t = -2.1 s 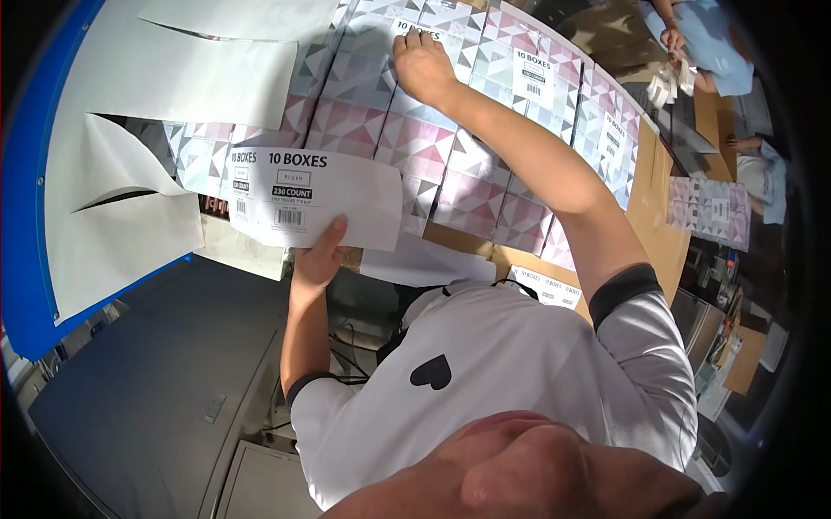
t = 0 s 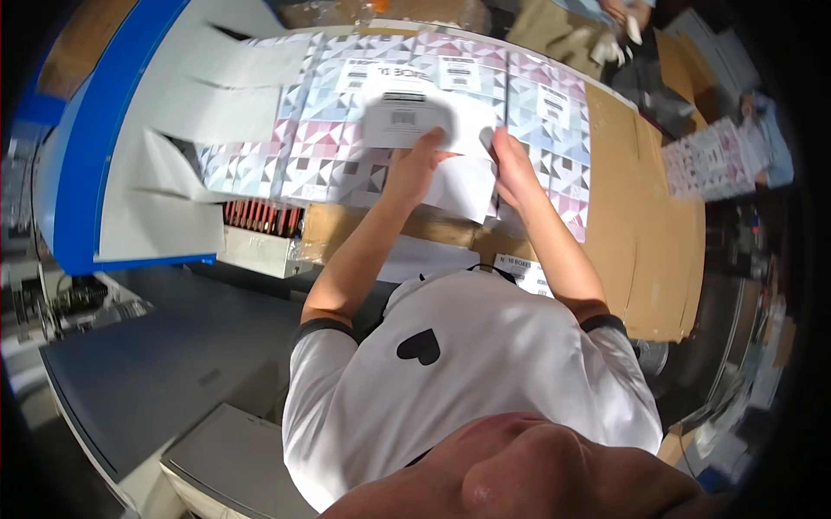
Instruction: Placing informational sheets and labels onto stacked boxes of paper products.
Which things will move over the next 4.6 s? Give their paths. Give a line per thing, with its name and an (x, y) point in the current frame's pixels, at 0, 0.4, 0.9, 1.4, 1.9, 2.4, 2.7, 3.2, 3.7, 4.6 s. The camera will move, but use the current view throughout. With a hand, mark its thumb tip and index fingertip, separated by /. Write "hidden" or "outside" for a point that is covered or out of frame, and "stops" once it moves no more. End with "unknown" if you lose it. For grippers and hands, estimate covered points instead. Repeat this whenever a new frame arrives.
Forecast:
white label backing sheet: (428, 145) (389, 182) (285, 162) (296, 170) (305, 183) (287, 186) (270, 189) (254, 178) (260, 142) (241, 144)
white 10 BOXES label: (465, 123) (472, 105) (316, 17) (312, 29) (328, 35) (292, 65) (287, 74) (276, 86) stops
white 10 BOXES label: (404, 104) (324, 158) (243, 181) (255, 182) (276, 182) (259, 181) (244, 187) (234, 174) (239, 124) (227, 92)
wrapped pack of patterned tissue boxes: (260, 123) (260, 123) (260, 123) (272, 103) (270, 121) (267, 137) stops
left hand: (440, 130)/(443, 111) (335, 183)/(341, 173) (266, 191)/(273, 190) (274, 193)/(278, 191) (285, 196)/(292, 191) (267, 200)/(281, 196) (253, 204)/(266, 196) (243, 194)/(256, 184) (246, 153)/(259, 144) (230, 98)/(237, 94)
right hand: (489, 129)/(469, 130) (488, 99)/(475, 107) (323, 17)/(336, 32) (318, 31)/(328, 40) (331, 34)/(350, 45) (295, 76)/(297, 74) (292, 82)/(295, 81) (270, 135)/(267, 114) (282, 104)/(281, 104) (244, 93)/(239, 87)

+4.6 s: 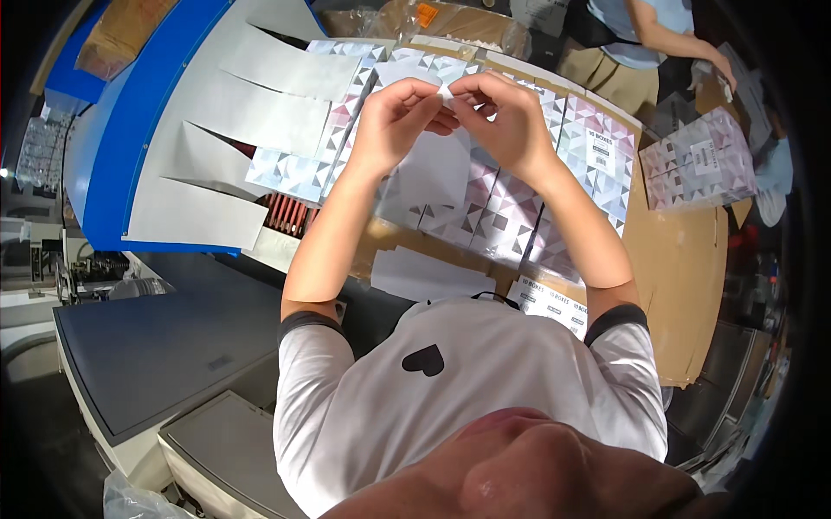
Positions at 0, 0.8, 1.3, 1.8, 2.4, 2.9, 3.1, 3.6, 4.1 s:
white label backing sheet: (426, 158) (449, 132) (463, 207) (418, 274) stops
white 10 BOXES label: (435, 88) (467, 69) (467, 155) (448, 104) (456, 112) (423, 104) (450, 97) (347, 69) (339, 73)
left hand: (434, 97)/(443, 96) (424, 96)/(436, 98) (395, 206)/(401, 208) (362, 284)/(358, 287) (349, 92)/(341, 86) (348, 95)/(346, 87) (323, 107)/(323, 106) (276, 176)/(261, 156) (309, 227)/(298, 211)
right hand: (462, 101)/(457, 90) (498, 69)/(481, 73) (470, 147)/(465, 157) (448, 97)/(447, 105) (459, 104)/(455, 108) (430, 97)/(429, 106) (453, 90)/(449, 94) (349, 76)/(347, 73) (337, 85)/(339, 83)

